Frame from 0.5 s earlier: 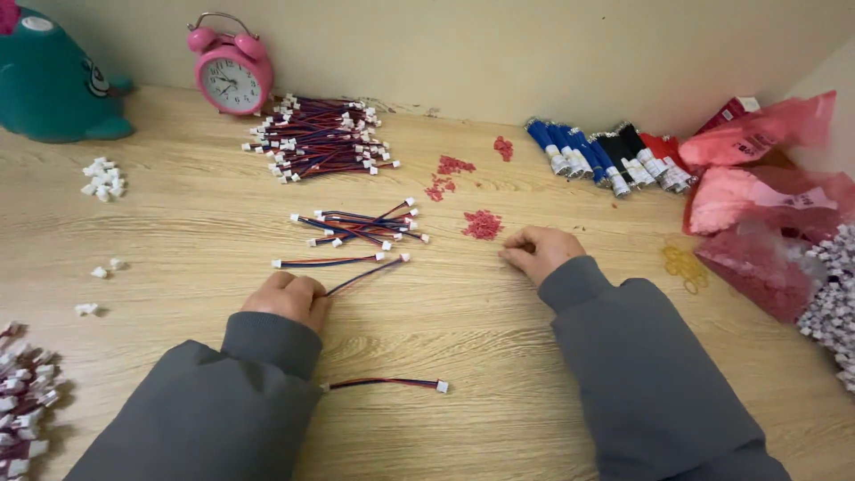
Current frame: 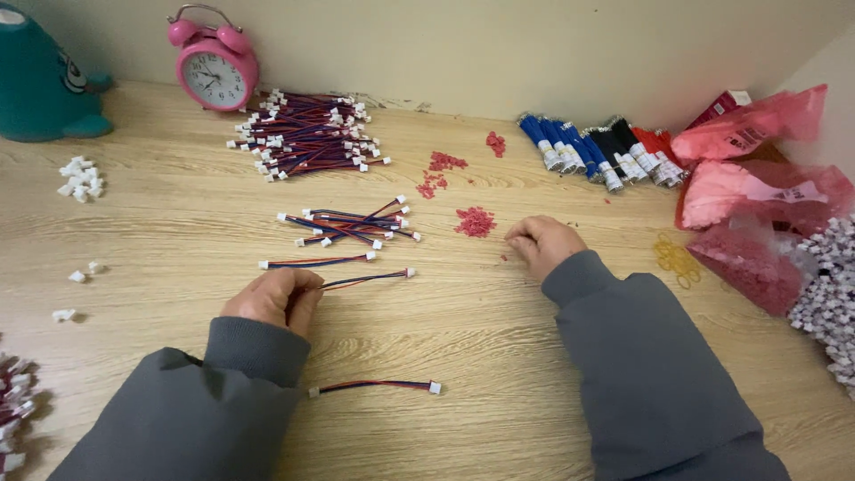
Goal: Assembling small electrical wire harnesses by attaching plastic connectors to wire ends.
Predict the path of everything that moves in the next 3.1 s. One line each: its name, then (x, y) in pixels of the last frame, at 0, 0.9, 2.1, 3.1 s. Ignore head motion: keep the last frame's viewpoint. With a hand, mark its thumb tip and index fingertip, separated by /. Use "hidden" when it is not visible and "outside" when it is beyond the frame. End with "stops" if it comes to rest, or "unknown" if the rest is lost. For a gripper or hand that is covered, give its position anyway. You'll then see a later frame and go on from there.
tiny red plastic clip: (504, 257) (498, 264) hidden (410, 337)
right hand: (510, 246)/(511, 243) (500, 256)/(506, 251) (442, 265)/(448, 254) (431, 309)/(430, 300)

